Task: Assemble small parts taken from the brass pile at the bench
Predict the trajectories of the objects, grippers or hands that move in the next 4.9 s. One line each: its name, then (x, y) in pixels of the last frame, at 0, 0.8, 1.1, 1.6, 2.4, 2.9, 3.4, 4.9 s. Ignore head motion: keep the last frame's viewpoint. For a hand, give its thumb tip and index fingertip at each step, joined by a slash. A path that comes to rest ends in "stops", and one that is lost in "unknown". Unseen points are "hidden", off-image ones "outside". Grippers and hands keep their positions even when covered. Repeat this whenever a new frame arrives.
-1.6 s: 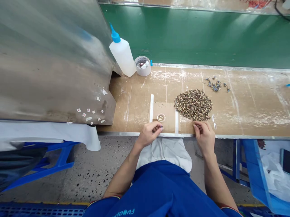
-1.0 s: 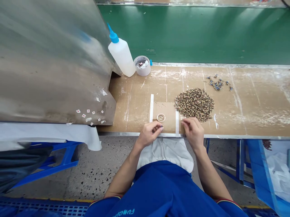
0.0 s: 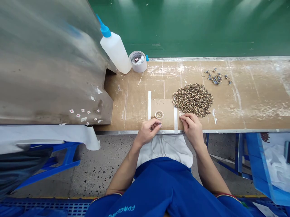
small brass fitting: hidden hidden (182, 117) (181, 118) (166, 120) (163, 122) stops
right hand: (182, 119)/(178, 119) (181, 118)/(180, 120) (183, 118)/(182, 120) (182, 119)/(179, 118) (167, 120)/(167, 120) (163, 123)/(162, 123) (162, 124)/(163, 125) (162, 124)/(164, 126)

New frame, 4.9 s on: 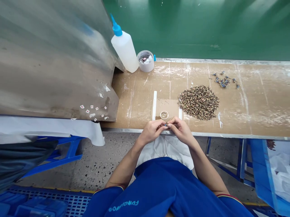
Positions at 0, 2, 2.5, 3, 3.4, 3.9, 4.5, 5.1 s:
right hand: (167, 124)/(168, 126) (233, 95)/(233, 97) (230, 107)/(227, 109) (228, 107)/(226, 109) (228, 106)/(225, 109) (229, 107)/(228, 109) (231, 112)/(229, 114) (169, 115)/(169, 112)

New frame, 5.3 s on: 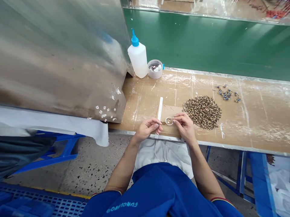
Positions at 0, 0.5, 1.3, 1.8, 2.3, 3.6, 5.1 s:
thin wooden applicator stick: (171, 120) (170, 121) (172, 121) (174, 119) (176, 125) (172, 127) (170, 128)
small blue-grey part: (161, 125) (163, 127) (164, 128) (164, 129) stops
left hand: (160, 125)/(161, 126) (163, 127)/(163, 128) (165, 129)/(164, 129) (165, 131)/(165, 130) (165, 130)/(167, 131) stops
right hand: (173, 120)/(171, 121) (172, 121)/(169, 123) (174, 121)/(170, 123) (177, 119)/(175, 121) (184, 122)/(181, 124) (179, 124)/(176, 125) (174, 127)/(171, 127)

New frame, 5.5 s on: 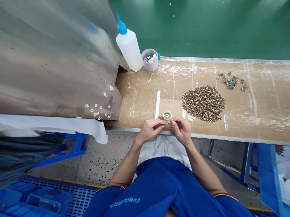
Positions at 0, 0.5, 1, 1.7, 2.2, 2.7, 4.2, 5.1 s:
thin wooden applicator stick: (168, 123) (168, 123) (168, 123) (171, 116) (170, 116) stops
right hand: (172, 122)/(169, 122) (171, 121)/(169, 122) (171, 121)/(169, 122) (175, 116)/(172, 117) (173, 117)/(171, 116) (173, 118)/(169, 117) stops

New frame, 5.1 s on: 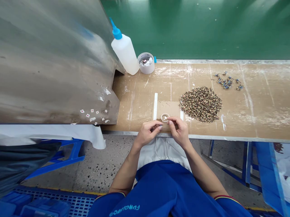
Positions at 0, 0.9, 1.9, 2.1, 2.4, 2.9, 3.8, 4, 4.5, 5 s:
thin wooden applicator stick: (166, 119) (166, 119) (164, 118) (165, 117) (170, 120) (168, 124) (167, 124) (171, 119) (165, 118) (165, 118)
right hand: (169, 121)/(166, 120) (170, 119)/(165, 120) (167, 117)/(163, 119) (168, 116)/(164, 118) (179, 118)/(176, 118) (174, 123)/(171, 123) (172, 123)/(169, 123) (176, 120)/(172, 120) (187, 119)/(185, 115) (194, 118)/(193, 118)

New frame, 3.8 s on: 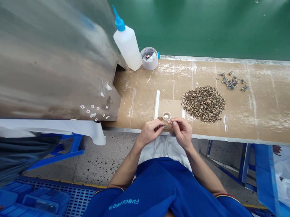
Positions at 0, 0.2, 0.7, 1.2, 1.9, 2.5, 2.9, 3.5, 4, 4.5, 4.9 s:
thin wooden applicator stick: (169, 123) (173, 118) (166, 116) stops
small blue-grey part: (164, 125) (164, 125) (163, 126) (161, 126) (154, 105) (168, 81) (168, 81) (171, 84) stops
small brass fitting: hidden hidden hidden hidden (202, 95) (175, 78) (176, 78) (173, 81) (174, 80) (172, 82) (173, 82)
left hand: (164, 126)/(166, 128) (164, 127)/(166, 127) (163, 127)/(164, 127) (161, 126)/(162, 127) (156, 107)/(154, 110) (168, 81)/(168, 85) (168, 82)/(168, 85) (169, 85)/(169, 88) (169, 87)/(169, 89) (169, 86)/(169, 89) (170, 85)/(170, 88)
right hand: (174, 122)/(171, 122) (178, 119)/(174, 119) (190, 119)/(187, 114) (197, 118)/(195, 118) (202, 95)/(198, 96) (175, 76)/(173, 79) (176, 77)/(174, 80) (172, 80)/(173, 82) (174, 80)/(173, 80) (171, 81)/(173, 83) (171, 81)/(172, 83)

